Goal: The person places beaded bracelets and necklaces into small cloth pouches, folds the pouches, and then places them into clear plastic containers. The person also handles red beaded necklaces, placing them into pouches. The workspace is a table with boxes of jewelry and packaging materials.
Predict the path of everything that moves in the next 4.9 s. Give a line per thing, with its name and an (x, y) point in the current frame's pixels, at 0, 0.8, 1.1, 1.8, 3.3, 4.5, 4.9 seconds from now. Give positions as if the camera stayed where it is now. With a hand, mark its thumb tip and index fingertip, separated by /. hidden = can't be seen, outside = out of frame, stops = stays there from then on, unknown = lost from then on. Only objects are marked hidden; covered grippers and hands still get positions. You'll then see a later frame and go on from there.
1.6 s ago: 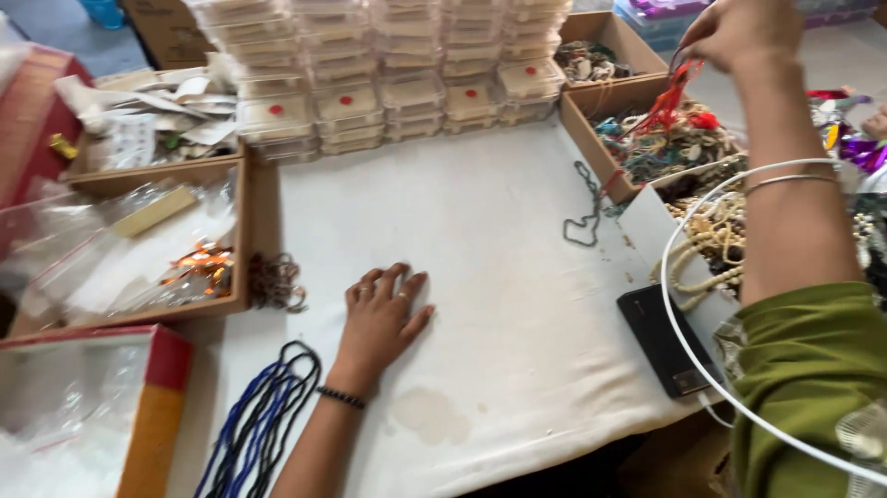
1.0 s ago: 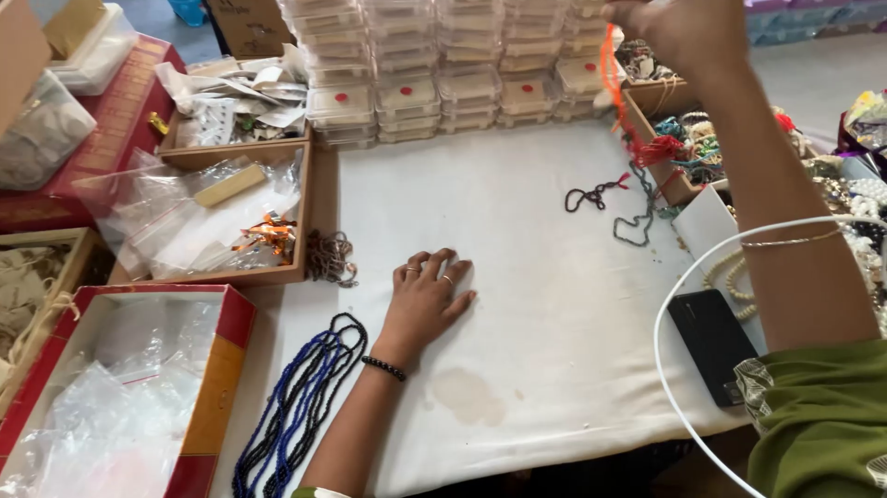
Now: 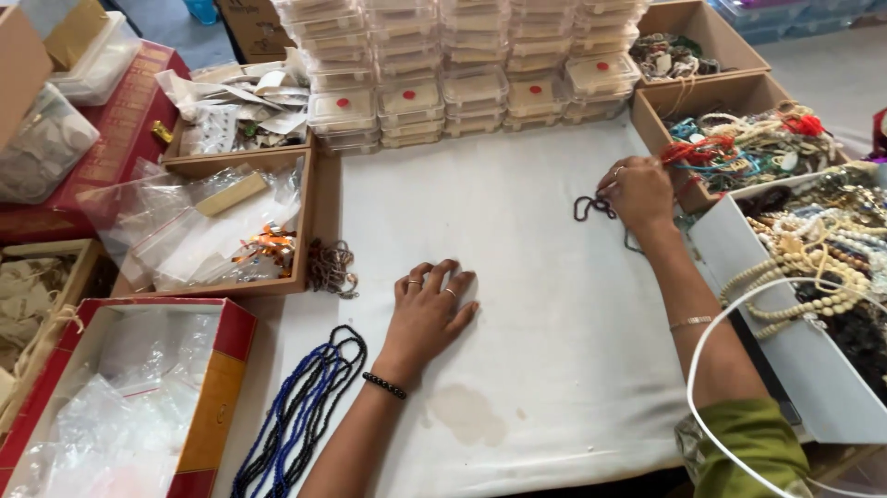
dark beaded strand with red tassel: (593, 206) (469, 281) (497, 296) (493, 299) (473, 290) (484, 318) (497, 313)
left hand: (471, 306)/(466, 275) (433, 267)/(467, 243) (462, 276)/(503, 297) (472, 278)/(503, 298) (484, 297)/(485, 293) (187, 313)/(185, 308) (172, 313)/(145, 311)
right hand: (603, 191)/(601, 188) (496, 282)/(494, 247) (510, 259)/(505, 249) (506, 266)/(504, 262) (493, 287)/(482, 262) (491, 286)/(475, 270) (499, 280)/(485, 271)

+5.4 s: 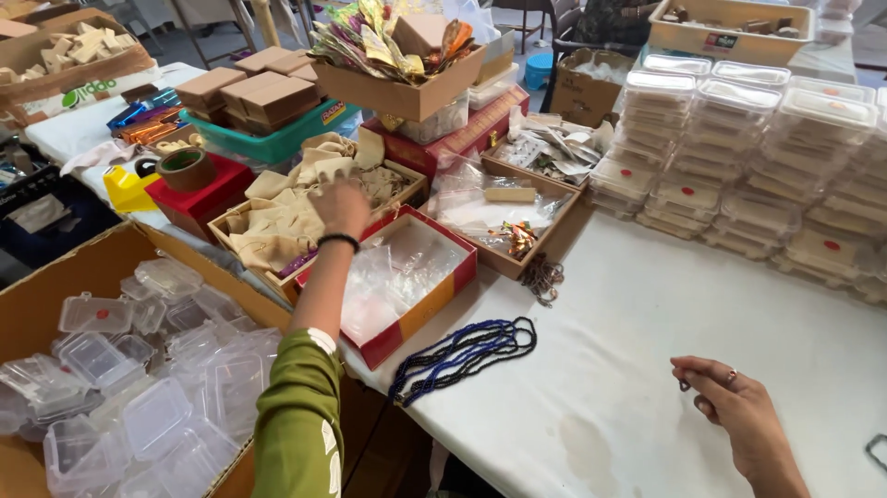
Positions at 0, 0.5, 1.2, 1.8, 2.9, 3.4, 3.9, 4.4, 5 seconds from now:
dark beaded strand with red tassel: (685, 382) (700, 380) (725, 364) (669, 349) hidden hidden hidden hidden hidden
small beige cloth pouch: hidden (345, 202) (645, 347) (645, 365) (668, 369) (651, 355) (650, 354) stops
left hand: (365, 196)/(357, 173) (346, 159)/(345, 159) (630, 312)/(632, 290) (645, 354)/(643, 362) (655, 358)/(661, 338) (603, 345)/(622, 345) (611, 339)/(613, 335) (637, 363)/(654, 350) (634, 362)/(645, 355)
right hand: (690, 375)/(676, 366) (704, 374)/(691, 364) (742, 363)/(729, 350) (720, 354)/(699, 325) (682, 358)/(690, 359) (734, 403)/(691, 368) (700, 373)/(700, 365) (661, 372)/(659, 342) (651, 378)/(650, 362)

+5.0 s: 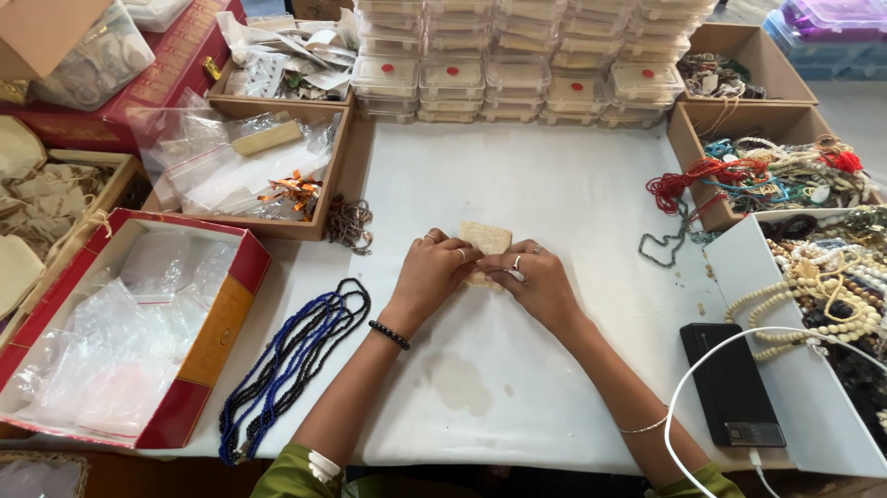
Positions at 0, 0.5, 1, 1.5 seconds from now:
left hand: (472, 267)/(479, 255) (459, 265)/(466, 261) (448, 268)/(457, 265) (463, 247)/(461, 237)
right hand: (490, 275)/(484, 261) (495, 268)/(490, 263) (501, 278)/(492, 273) (509, 238)/(513, 237)

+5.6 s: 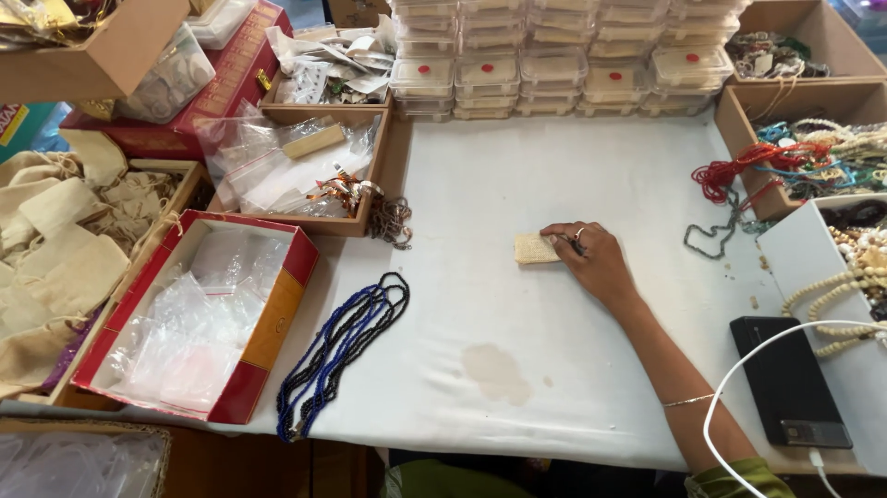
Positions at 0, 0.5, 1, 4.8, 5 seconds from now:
small beige cloth pouch: (536, 249) (533, 244) (533, 240) (548, 246) (555, 248)
right hand: (554, 239)/(545, 234) (552, 236)/(542, 231) (552, 230)/(547, 223) (568, 240)/(559, 234) (573, 239)/(570, 217)

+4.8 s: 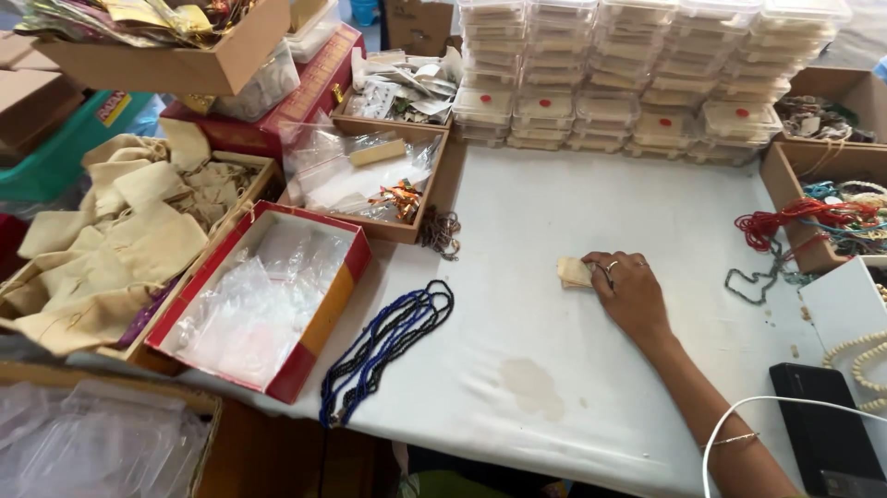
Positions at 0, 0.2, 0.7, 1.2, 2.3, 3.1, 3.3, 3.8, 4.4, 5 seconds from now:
small beige cloth pouch: (575, 273) (582, 275) (614, 284) (600, 297) (700, 291) (567, 289) stops
clear plastic hinged container: hidden (266, 223) (552, 272) (563, 273) (564, 293) (574, 301) (576, 303) (576, 302) (569, 289) (573, 288)
left hand: (76, 344)/(54, 346) (307, 299)/(283, 300) (546, 303)/(534, 251) (536, 300)/(553, 264) (553, 323)/(535, 266) (564, 318)/(553, 274) (548, 299)/(551, 287) (517, 313)/(550, 285) (549, 306)/(543, 248) (546, 298)/(543, 247)
right hand: (595, 268)/(587, 263) (600, 268)/(599, 247) (629, 278)/(621, 267) (610, 280)/(604, 246) (711, 277)/(687, 260) (581, 280)/(595, 282) (614, 257)/(606, 273) (624, 311)/(603, 258) (606, 309)/(608, 254) (611, 303)/(609, 255)

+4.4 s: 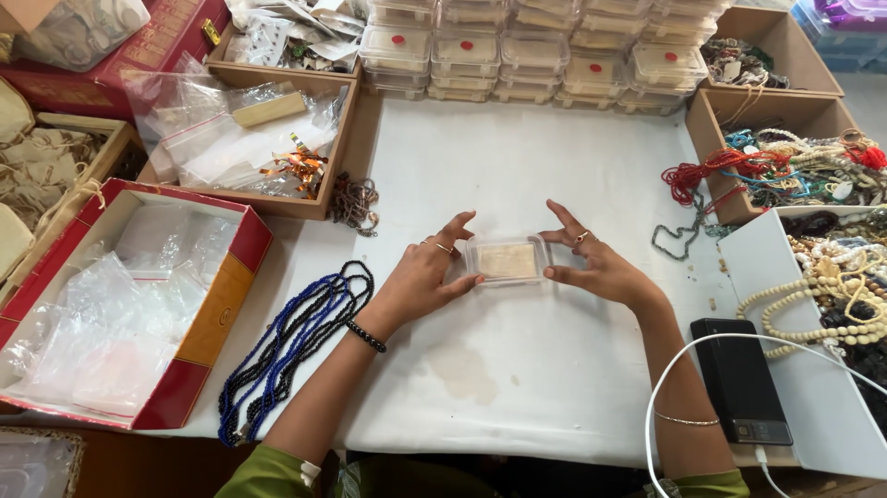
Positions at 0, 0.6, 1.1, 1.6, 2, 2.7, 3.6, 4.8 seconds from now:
clear plastic hinged container: (506, 260) (509, 260) (510, 264) (515, 266) (505, 252) (493, 252) (584, 54) (574, 57)
left hand: (484, 283)/(475, 217) (481, 274)/(475, 217) (477, 276)/(489, 238) (476, 275)/(488, 242) (465, 258)/(447, 217) (451, 269)/(464, 240) (457, 276)/(468, 253) (457, 288)/(469, 262)
right hand: (545, 278)/(545, 217) (549, 271)/(546, 219) (549, 279)/(541, 241) (549, 280)/(542, 249) (549, 262)/(561, 275) (518, 268)/(522, 231) (610, 95)/(612, 49) (742, 178)/(758, 150)

